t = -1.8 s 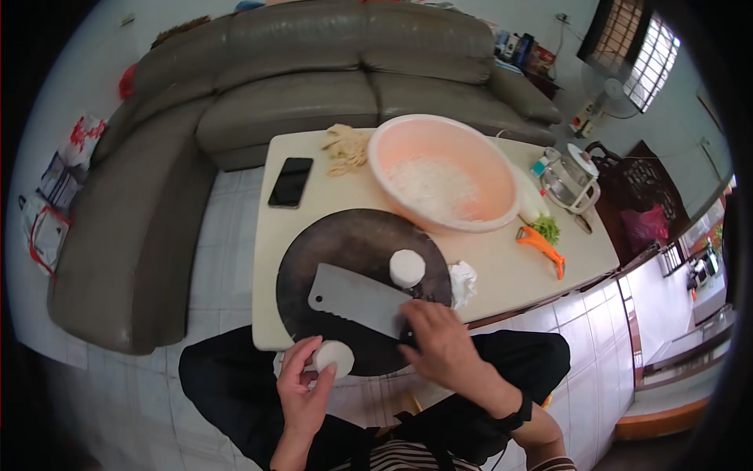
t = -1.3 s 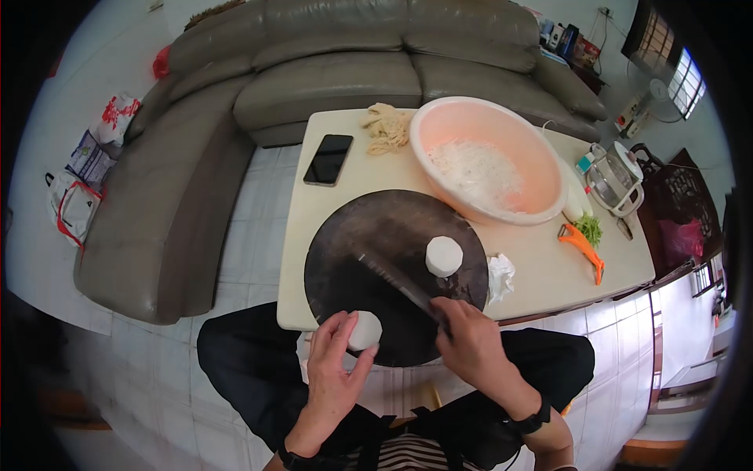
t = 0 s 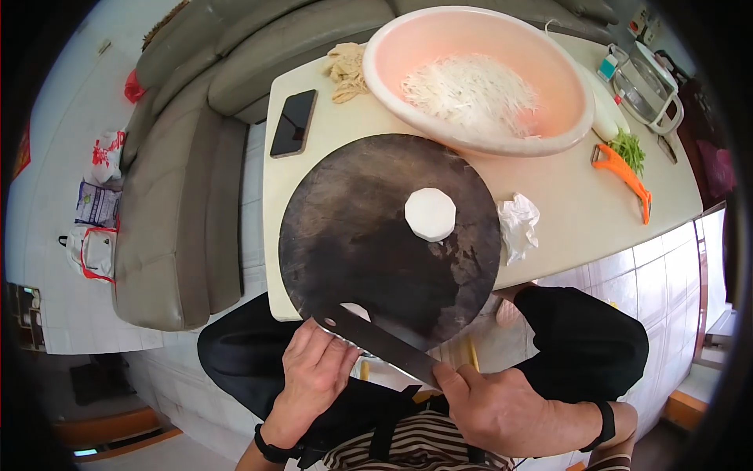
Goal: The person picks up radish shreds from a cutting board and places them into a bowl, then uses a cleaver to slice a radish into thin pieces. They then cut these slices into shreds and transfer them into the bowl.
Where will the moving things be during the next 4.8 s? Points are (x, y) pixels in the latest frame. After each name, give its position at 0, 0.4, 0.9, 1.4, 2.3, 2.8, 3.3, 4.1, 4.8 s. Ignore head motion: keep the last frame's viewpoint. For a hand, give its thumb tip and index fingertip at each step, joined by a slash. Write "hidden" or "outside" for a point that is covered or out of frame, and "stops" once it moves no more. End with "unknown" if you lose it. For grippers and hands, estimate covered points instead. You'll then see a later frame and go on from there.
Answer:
steel cleaver: (384, 346) (372, 339) (356, 315) (366, 315) (355, 305) (357, 317) (417, 269) (422, 273) (421, 277)
peeled white radish chunk: (352, 317) (354, 315) (354, 340) (354, 318) (352, 321) (357, 336) (314, 286) stops
small radish sliver / shreds: hidden hidden (364, 296) (364, 296) (364, 296) (364, 296) (364, 296) (376, 302) (376, 324)
left hand: (353, 349)/(349, 331) (344, 349)/(347, 331) (352, 347)/(349, 328) (358, 348)/(346, 319) (360, 350)/(347, 324) (356, 349)/(348, 327) (319, 311)/(319, 292) (365, 314)/(373, 297) (363, 328)/(362, 317)
right hand: (458, 400)/(442, 364) (449, 399)/(432, 358) (425, 374)/(414, 340) (422, 372)/(416, 353) (409, 354)/(406, 339) (431, 367)/(426, 353) (460, 331)/(472, 334) (469, 337)/(472, 329) (470, 343)/(470, 325)

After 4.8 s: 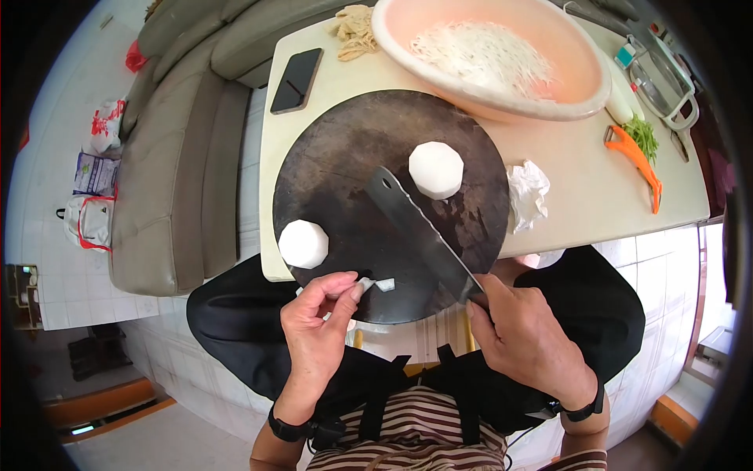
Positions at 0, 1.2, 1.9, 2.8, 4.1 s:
steel cleaver: (424, 235) (394, 284) (400, 302) (375, 304) (379, 299)
small radish sliver / shreds: (372, 285) hidden (390, 286) (385, 286) (391, 282)
left hand: (358, 289)/(357, 277) (384, 316)/(385, 293) (374, 330)/(380, 316) (377, 332)/(380, 319) (380, 332)/(380, 314)
right hand: (473, 311)/(474, 291) (482, 324)/(468, 298) (491, 329)/(471, 291) (463, 329)/(452, 299) (469, 332)/(463, 316)

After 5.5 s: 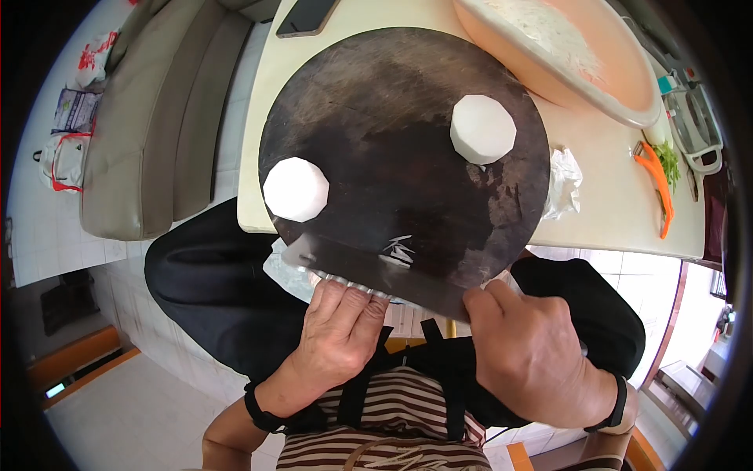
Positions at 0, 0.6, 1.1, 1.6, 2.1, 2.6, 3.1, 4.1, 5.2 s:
steel cleaver: (382, 277) (399, 281) (409, 256) (421, 246) (479, 251) (444, 305) (409, 332) (471, 305) (584, 266)
small radish sliver / shreds: (398, 253) (400, 255) (395, 258) (392, 260) (388, 263) (369, 285) (358, 293) (328, 248) (471, 16)
left hand: (376, 310)/(382, 286) (375, 309)/(384, 283) (372, 299)/(378, 278) (323, 260)/(380, 227) (299, 299)/(329, 274) (339, 304)/(352, 287) (337, 303)/(348, 288) (309, 273)/(312, 237) (513, 14)/outside
right hand: (490, 333)/(488, 316) (496, 341)/(496, 327) (500, 327)/(502, 322) (464, 332)/(471, 354) (504, 321)/(506, 346) (482, 362)/(494, 384) (445, 384)/(457, 402) (496, 384)/(498, 403) (591, 339)/(581, 360)

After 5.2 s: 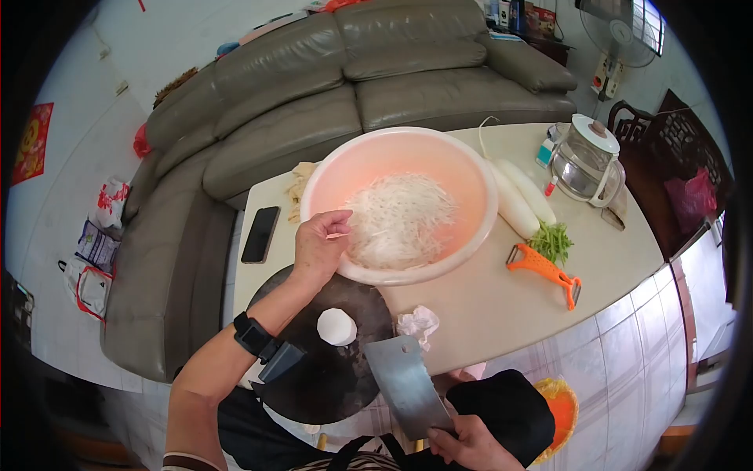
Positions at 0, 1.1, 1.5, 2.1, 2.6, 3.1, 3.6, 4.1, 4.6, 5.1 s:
steel cleaver: (408, 387) (409, 386) (408, 384) (410, 384) (409, 385) (374, 403) (305, 408) (288, 409) (283, 405) (268, 381)
peeled white radish chunk: (258, 366) (258, 366) (258, 366) (258, 366) (258, 366) (261, 367) (286, 402) (295, 396) (296, 397) (288, 412)
small radish sliver / shreds: (340, 233) (361, 231) hidden hidden hidden hidden hidden hidden hidden hidden
left hand: (348, 235)/(350, 214) (359, 238)/(367, 227) (346, 237)/(353, 214) (359, 229)/(360, 217) (280, 303)/(285, 292) (269, 381)/(255, 353) (297, 414)/(276, 391) (287, 420)/(284, 408) (279, 419)/(285, 405) (291, 418)/(286, 402)
right hand: (428, 431)/(434, 446) (426, 432)/(429, 435) (424, 430)/(427, 436) (425, 431)/(430, 437) (427, 428)/(432, 437) (395, 446)/(399, 451) (344, 450)/(340, 436) (338, 452)/(334, 430) (335, 442)/(335, 428) (312, 419)/(312, 412)

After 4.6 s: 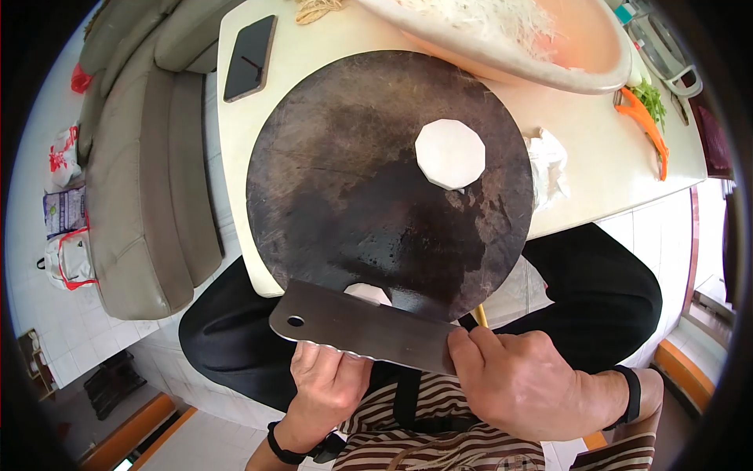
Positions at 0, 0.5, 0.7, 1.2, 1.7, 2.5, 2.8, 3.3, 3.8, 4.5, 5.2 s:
steel cleaver: (367, 329) (328, 291) (333, 277) (345, 321) (330, 307) (341, 322) (341, 322) (324, 296) (338, 330) (334, 282) (337, 324)
peeled white radish chunk: (367, 296) (363, 326) (365, 306) (366, 297) (365, 295) (364, 300) (366, 297) (369, 323) (364, 300) (362, 310) (364, 298)
left hand: (353, 344)/(365, 323) (374, 338)/(368, 317) (374, 337)/(367, 312) (362, 342)/(368, 323) (369, 338)/(366, 322) (372, 338)/(364, 327) (363, 342)/(368, 328) (374, 336)/(368, 322) (370, 339)/(365, 329) (376, 336)/(368, 321) (364, 340)/(365, 328)
right hand: (479, 372)/(478, 351) (431, 343)/(434, 331) (433, 331)/(431, 319) (459, 373)/(462, 363) (439, 362)/(443, 350) (460, 374)/(461, 364) (460, 376)/(459, 362) (427, 345)/(428, 339) (454, 380)/(457, 373) (429, 340)/(432, 330) (453, 378)/(451, 370)

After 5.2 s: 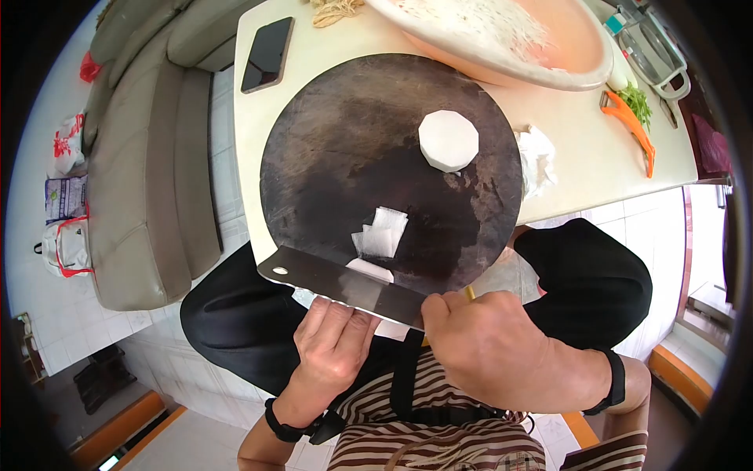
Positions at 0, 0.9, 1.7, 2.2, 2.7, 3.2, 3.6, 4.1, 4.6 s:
steel cleaver: (345, 286) (465, 145) (522, 166) (482, 179) (460, 188) (450, 192) (442, 206) (438, 215) (437, 215)
peeled white radish chunk: (368, 272) (311, 212) (315, 200) stops
thin translucent radish slice: hidden (384, 246) (385, 251) (371, 282) (363, 275) (345, 270) (349, 270) (352, 266) (355, 269)
left hand: (367, 312)/(370, 296) (327, 236)/(321, 196) (387, 265)/(380, 254) (365, 283)/(362, 262) (349, 278)/(346, 270) (332, 273)/(326, 261) (336, 269)/(325, 257) (343, 262)/(331, 245) (349, 273)/(335, 268)
right hand: (455, 342)/(453, 331) (513, 248)/(527, 273) (557, 265)/(564, 276) (528, 276)/(539, 279) (516, 276)/(530, 280) (507, 278)/(529, 283) (502, 284)/(526, 287) (501, 286)/(522, 288) (498, 289)/(519, 290)

